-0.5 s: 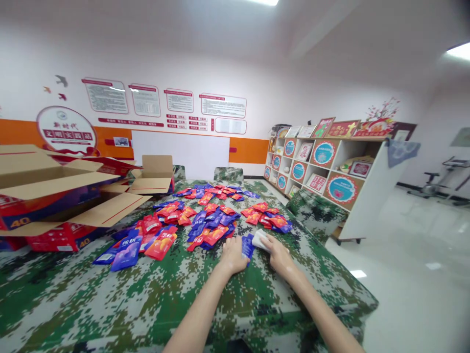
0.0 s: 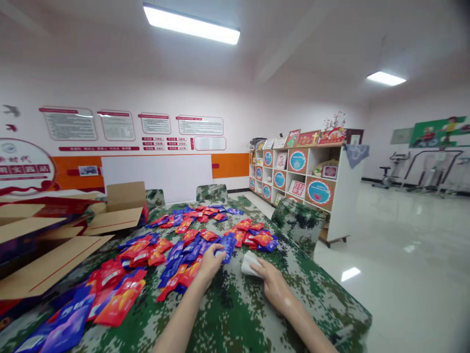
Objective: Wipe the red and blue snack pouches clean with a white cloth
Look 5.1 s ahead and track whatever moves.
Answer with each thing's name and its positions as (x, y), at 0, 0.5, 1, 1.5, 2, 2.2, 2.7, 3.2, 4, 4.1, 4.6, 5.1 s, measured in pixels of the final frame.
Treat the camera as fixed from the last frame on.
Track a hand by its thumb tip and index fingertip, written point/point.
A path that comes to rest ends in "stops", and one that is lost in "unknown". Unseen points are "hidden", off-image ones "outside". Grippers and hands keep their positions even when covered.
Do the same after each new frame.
white cloth: (250, 264) (239, 247) (241, 250) (236, 251) (226, 262) (227, 264) (239, 255) (234, 261) (232, 259) (229, 257) (227, 268) (240, 251)
blue snack pouch: (226, 247) (246, 221) (248, 224) stops
red snack pouch: (192, 272) (192, 272) (192, 272) (192, 272) (195, 269) (195, 269) (212, 266) (227, 287) (224, 284) (224, 285) (222, 289) (230, 280)
left hand: (225, 253)/(224, 248) (244, 220)/(244, 218) (242, 223)/(244, 220) (203, 241)/(204, 233) (193, 285)/(192, 269) (190, 280)/(192, 274) (199, 274)/(204, 267) (221, 305)/(222, 289) (220, 336)/(225, 304) (220, 337)/(225, 305) (220, 336)/(226, 306) (233, 309)/(227, 284)
right hand: (268, 278)/(252, 265) (244, 257)/(237, 248) (248, 259)/(238, 250) (248, 261)/(236, 251) (241, 271)/(227, 261) (242, 273)/(227, 263) (256, 265)/(242, 252) (251, 274)/(236, 260) (239, 266)/(229, 259) (239, 266)/(227, 256) (233, 283)/(223, 270) (252, 264)/(242, 249)

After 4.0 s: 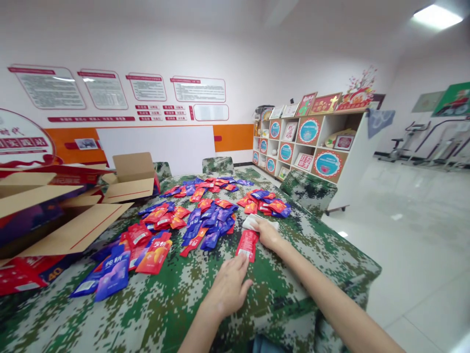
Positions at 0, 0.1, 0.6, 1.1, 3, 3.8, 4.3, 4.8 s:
white cloth: (253, 224) (251, 222) (248, 231) (260, 217) (246, 215) (250, 219) (258, 223) (262, 225)
red snack pouch: (248, 244) (248, 245) (246, 248) (252, 241) (244, 231) (244, 234) (248, 228) (251, 231)
left hand: (251, 283)/(252, 259) (251, 283)/(252, 260) (252, 283)/(254, 261) (259, 263)/(251, 244) (252, 255)/(250, 237) (252, 254)/(251, 238) (252, 240)/(247, 229) (250, 245)/(250, 231)
right hand: (260, 230)/(249, 223) (262, 229)/(249, 221) (255, 243)/(245, 233) (273, 227)/(262, 215) (253, 221)/(245, 215) (252, 227)/(245, 215) (273, 232)/(259, 220) (278, 236)/(264, 222)

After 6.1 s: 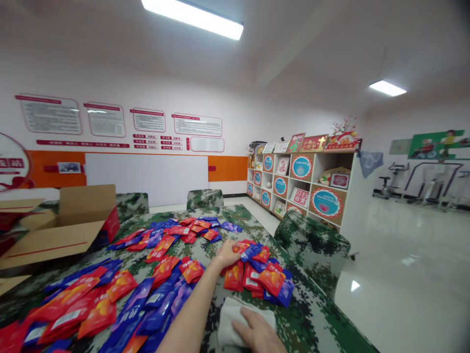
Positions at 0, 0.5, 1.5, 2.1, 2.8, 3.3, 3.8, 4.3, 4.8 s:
white cloth: (236, 322) (233, 330) (240, 320) (238, 325) (216, 337) (200, 346) (215, 319) (235, 321) (238, 317)
blue snack pouch: hidden (180, 317) (163, 322) outside outside outside outside outside (214, 348)
left hand: (239, 255)/(239, 248) (178, 332)/(187, 297) (148, 324)/(174, 295) outside outside outside outside outside outside/(211, 334)
right hand: (244, 346)/(234, 321) outside/(233, 328) (263, 349)/(244, 312) outside/(242, 316) unknown

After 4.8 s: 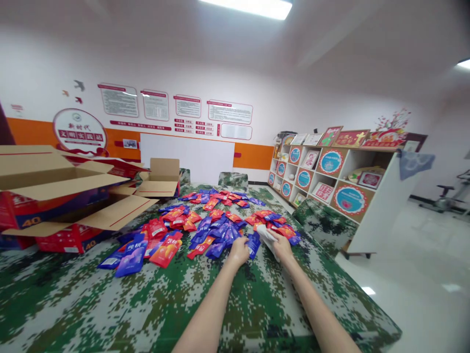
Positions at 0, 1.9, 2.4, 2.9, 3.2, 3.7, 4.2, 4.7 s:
blue snack pouch: (253, 245) (251, 246) (254, 243) (247, 230) (186, 207) (173, 207) (168, 211) (168, 211)
left hand: (246, 245)/(251, 241) (252, 267)/(257, 255) (260, 257)/(257, 244) (239, 240)/(247, 231) (186, 214)/(194, 205) (172, 211)/(171, 209) (218, 227)/(221, 214) (221, 232)/(224, 230)

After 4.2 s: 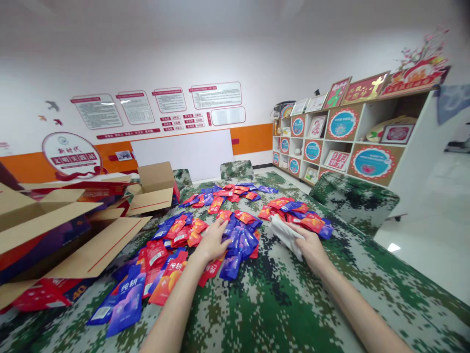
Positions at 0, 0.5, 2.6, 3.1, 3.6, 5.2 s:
white cloth: (286, 234) (286, 237) hidden (276, 258) (273, 238) (292, 235)
blue snack pouch: (230, 229) (233, 235) (276, 264) (277, 258) (276, 263) (280, 261)
left hand: (227, 239)/(227, 221) (232, 245)/(235, 241) (279, 291)/(287, 281) (277, 290)/(283, 286) (280, 289)/(286, 279) (275, 268)/(277, 253)

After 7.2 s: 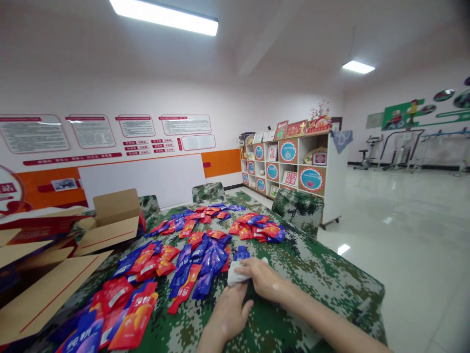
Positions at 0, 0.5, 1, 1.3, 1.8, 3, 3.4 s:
white cloth: (239, 272) (240, 251) (239, 250) (250, 248) stops
blue snack pouch: (242, 260) (240, 268) (240, 270) (241, 266) (218, 261) (158, 243) (134, 249)
left hand: (251, 303)/(252, 281) (251, 304)/(251, 277) (258, 287)/(246, 273) (250, 280)/(247, 264) (214, 269)/(227, 255) (159, 249)/(164, 247) (184, 270)/(183, 253)
right hand: (249, 278)/(236, 268) (242, 259)/(238, 255) (253, 254)/(240, 244) (262, 254)/(251, 240) (263, 250)/(256, 235) stops

